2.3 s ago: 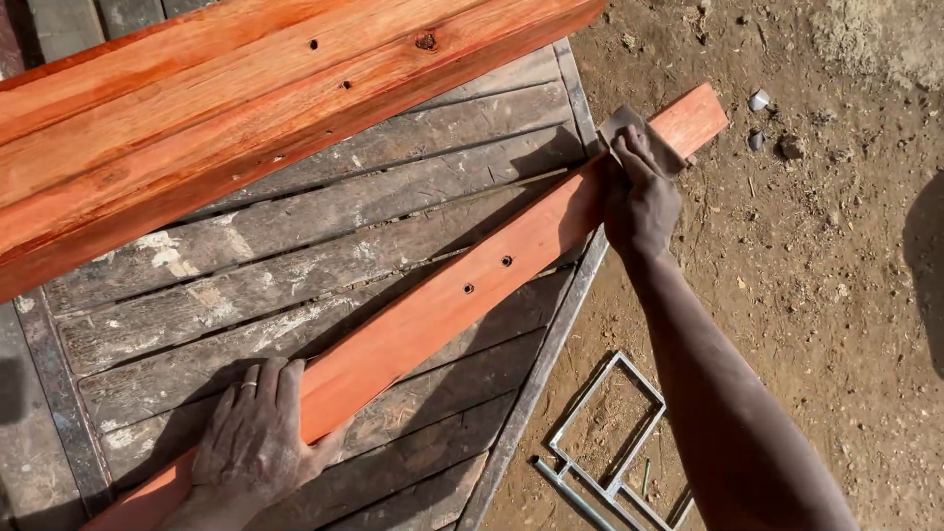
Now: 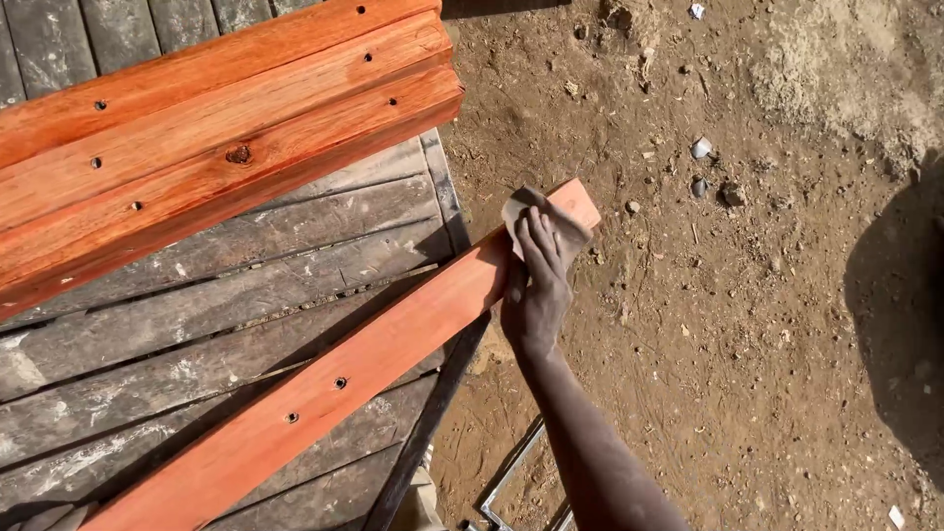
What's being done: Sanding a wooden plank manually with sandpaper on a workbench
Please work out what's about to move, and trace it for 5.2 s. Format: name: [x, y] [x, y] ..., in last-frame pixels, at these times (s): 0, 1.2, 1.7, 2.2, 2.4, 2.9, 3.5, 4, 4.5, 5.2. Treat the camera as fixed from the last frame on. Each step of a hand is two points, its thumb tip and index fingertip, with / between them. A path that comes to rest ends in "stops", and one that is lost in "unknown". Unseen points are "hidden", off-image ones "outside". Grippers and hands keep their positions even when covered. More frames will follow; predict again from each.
long orange wooden plank with drilled holes: hidden [427, 319] [429, 310] [428, 311] [428, 319] [430, 313] [423, 321] [417, 322] [415, 324] [407, 330]
folded brown-purple sandpaper sheet: [546, 226] [566, 254] [557, 254] [616, 200] [580, 236] [617, 183] [552, 223] [544, 223] [586, 205] [531, 274]
right hand: [530, 281]/[524, 227] [556, 242]/[560, 270] [561, 238]/[564, 264] [597, 187]/[629, 216] [570, 209]/[598, 235] [588, 165]/[636, 200] [526, 202]/[600, 221] [513, 208]/[599, 229] [544, 205]/[630, 216] [506, 272]/[530, 298]

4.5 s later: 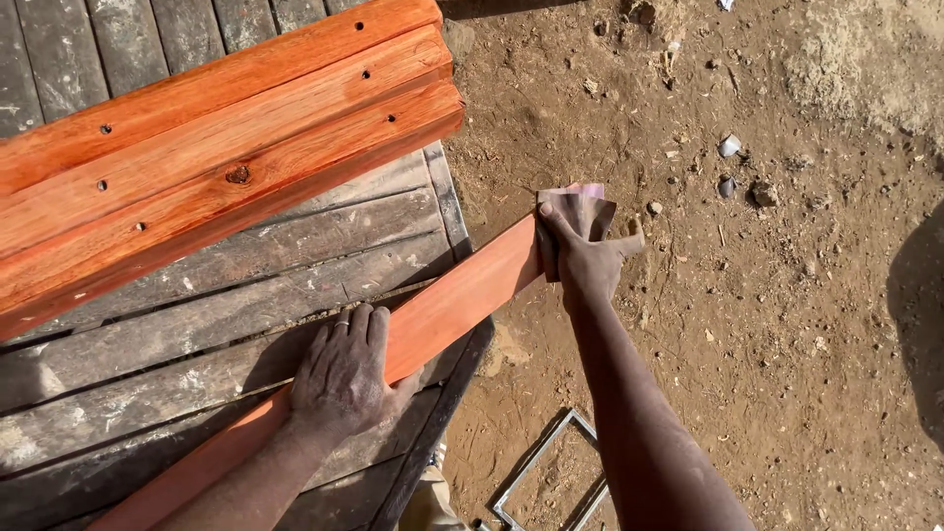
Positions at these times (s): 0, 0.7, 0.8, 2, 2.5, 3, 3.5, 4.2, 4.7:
long orange wooden plank with drilled holes: [401, 342] [393, 348] [404, 332] [395, 340] [397, 341] [403, 346] [394, 338] [205, 469] [171, 503]
folded brown-purple sandpaper sheet: [575, 221] [520, 290] [544, 269] [545, 251] [560, 258] [597, 218] [601, 208] [478, 246] [461, 291]
left hand: [417, 371]/[381, 327] [415, 371]/[377, 315] [416, 371]/[378, 315] [412, 375]/[378, 324] [415, 375]/[380, 325] [416, 370]/[381, 323] [412, 372]/[376, 318] [349, 386]/[320, 334] outside
right hand: [531, 221]/[621, 232] [494, 289]/[520, 314] [510, 290]/[523, 317] [531, 239]/[535, 272] [545, 247]/[546, 280] [576, 201]/[594, 223] [576, 190]/[612, 220] [492, 283]/[478, 252] [453, 321]/[429, 284]

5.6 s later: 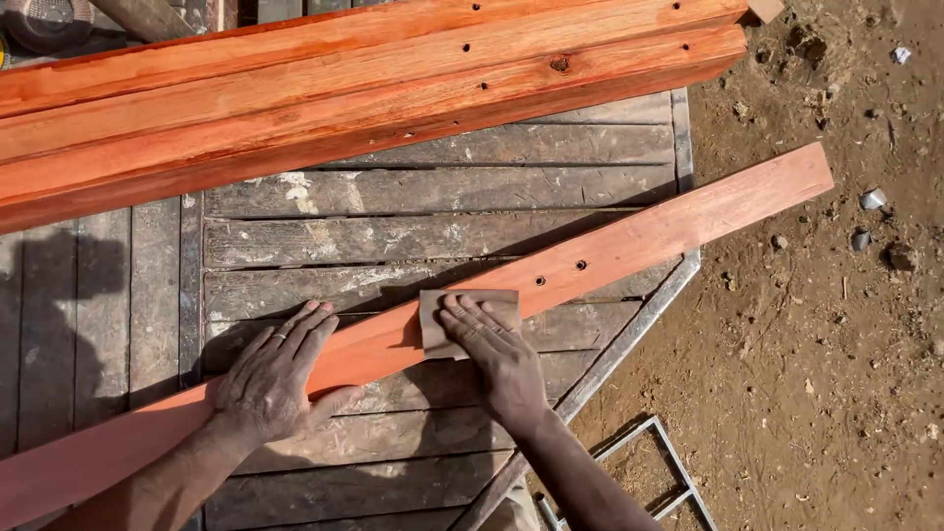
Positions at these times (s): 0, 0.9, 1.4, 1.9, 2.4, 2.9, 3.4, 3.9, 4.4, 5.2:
long orange wooden plank with drilled holes: [386, 342] [366, 338] [371, 332] [362, 320] [317, 356] [304, 366] [314, 372] [307, 365] [305, 385] [301, 400]
folded brown-purple sandpaper sheet: [468, 320] [352, 328] [345, 389] [344, 373] [364, 360] [482, 313] [426, 355] [477, 466] outside outside
left hand: [358, 391]/[335, 316] [328, 398]/[313, 300] [327, 362]/[314, 303] [300, 354]/[294, 304] [120, 488]/[70, 399] [108, 493]/[47, 411] [122, 489]/[60, 416] [132, 494]/[65, 435] outside/[37, 525] [222, 515]/[201, 470]
right hand: [472, 338]/[447, 307] [324, 364]/[312, 335] [360, 416]/[337, 374] [346, 403]/[336, 362] [355, 393]/[340, 354] [445, 339]/[447, 299] [406, 380]/[398, 343] [489, 456]/[487, 436] outside/[508, 509] outside

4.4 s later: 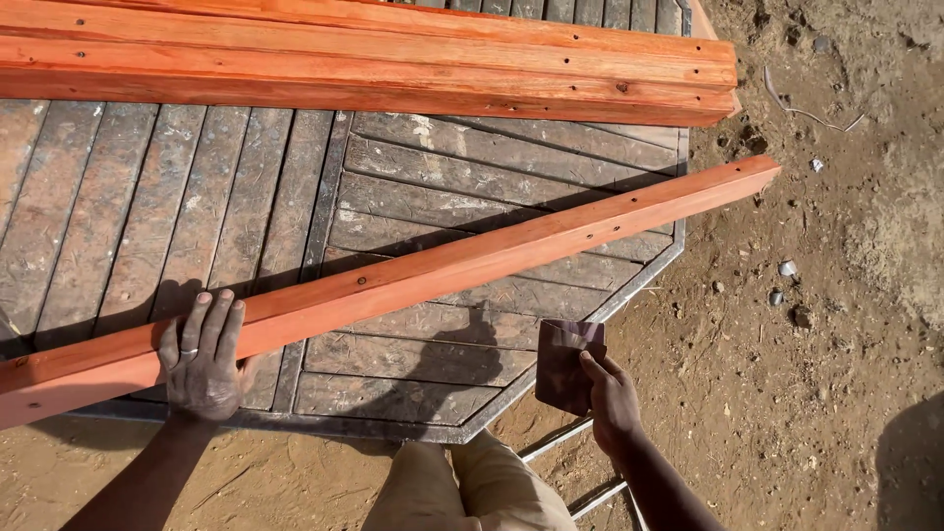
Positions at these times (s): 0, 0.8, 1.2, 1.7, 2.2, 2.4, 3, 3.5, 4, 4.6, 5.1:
long orange wooden plank with drilled holes: [376, 289] [367, 303] [384, 296] [440, 278] [469, 272] [466, 271] [450, 283] [450, 283] [450, 283] [530, 275] [535, 273]
folded brown-purple sandpaper sheet: [569, 364] [600, 419] [638, 419] [740, 354] [779, 323] [760, 327] [743, 294] [775, 266] [762, 274] [817, 157] [702, 195]
left hand: [261, 350]/[240, 303] [339, 348]/[334, 307] [373, 335]/[374, 301] [471, 314]/[447, 269] [550, 316]/[518, 265] [548, 313]/[513, 263] [715, 280]/[692, 275] [768, 293]/[755, 302] [700, 284]/[697, 251] [625, 255]/[617, 194] [626, 242]/[617, 190]
right hand: [583, 354]/[570, 347] [618, 410]/[602, 404] [656, 408]/[639, 406] [759, 344]/[739, 337] [798, 316]/[776, 313] [776, 322]/[765, 320] [762, 282]/[752, 289] [842, 256]/[739, 291] [791, 273]/[766, 286] [811, 178]/[824, 145] [706, 214]/[703, 182]

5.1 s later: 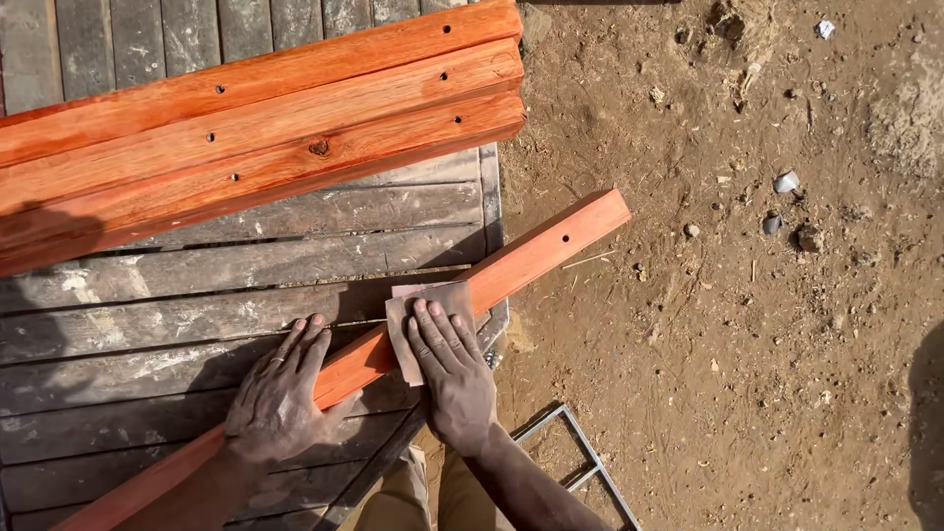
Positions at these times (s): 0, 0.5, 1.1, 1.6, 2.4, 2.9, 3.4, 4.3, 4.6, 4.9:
long orange wooden plank with drilled holes: [351, 369] [344, 371] [357, 362] [358, 356] [386, 343] [411, 334] [408, 340] [385, 350] [374, 359] [381, 354]
folded brown-purple sandpaper sheet: [429, 329] [394, 368] [534, 260] [536, 279] [539, 276] [611, 298] [551, 245] [459, 309] [432, 332] [541, 266]
left hand: [355, 399]/[323, 330] [348, 408]/[320, 342] [346, 403]/[314, 349] [346, 404]/[316, 349] [343, 404]/[316, 356] [349, 396]/[319, 360] [345, 397]/[319, 359] [346, 400]/[315, 376] [347, 405]/[315, 367] [345, 404]/[316, 365]
right hand: [440, 357]/[428, 309] [409, 393]/[391, 352] [539, 296]/[520, 260] [551, 312]/[537, 323] [542, 263]/[531, 276] [607, 292]/[584, 304] [538, 228]/[565, 249] [445, 302]/[509, 306] [436, 314]/[449, 311] [515, 269]/[553, 269]

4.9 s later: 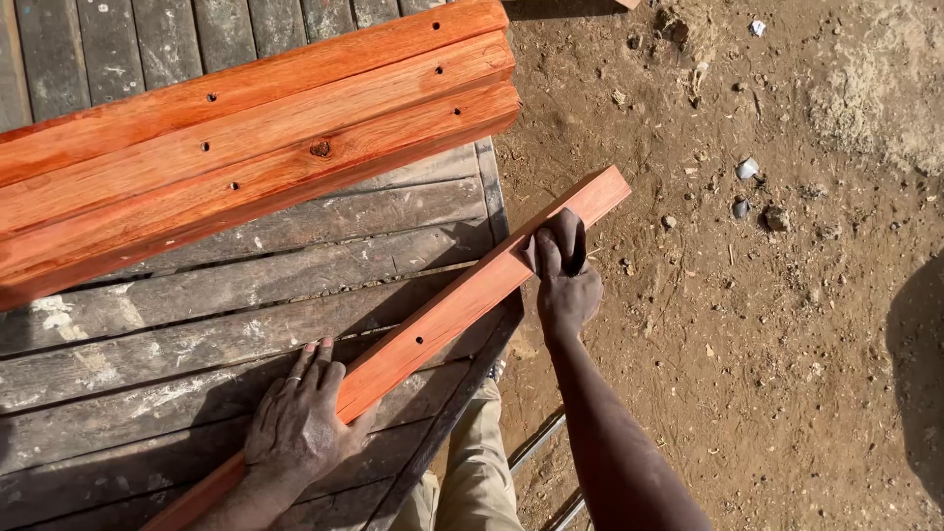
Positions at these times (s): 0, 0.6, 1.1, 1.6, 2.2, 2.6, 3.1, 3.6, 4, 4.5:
long orange wooden plank with drilled holes: [391, 361] [383, 365] [353, 385] [362, 366] [346, 394] [243, 483] [235, 483] [188, 525] outside outside
folded brown-purple sandpaper sheet: [555, 243] [462, 331] [384, 372] [379, 393] [458, 286] [461, 282] [271, 471] [228, 499] outside [160, 530]
left hand: [373, 407]/[338, 370] [374, 406]/[340, 368] [364, 412]/[332, 368] [363, 428]/[333, 358] [368, 413]/[326, 370] [267, 513]/[215, 455] outside/[129, 524] outside outside outside
right hand: [531, 248]/[564, 246] [464, 314]/[491, 313] [394, 342]/[434, 379] [396, 366]/[415, 406] [468, 304]/[462, 265] [479, 299]/[456, 267] [308, 491]/[264, 463] [261, 520]/[218, 498] outside outside/[159, 523]

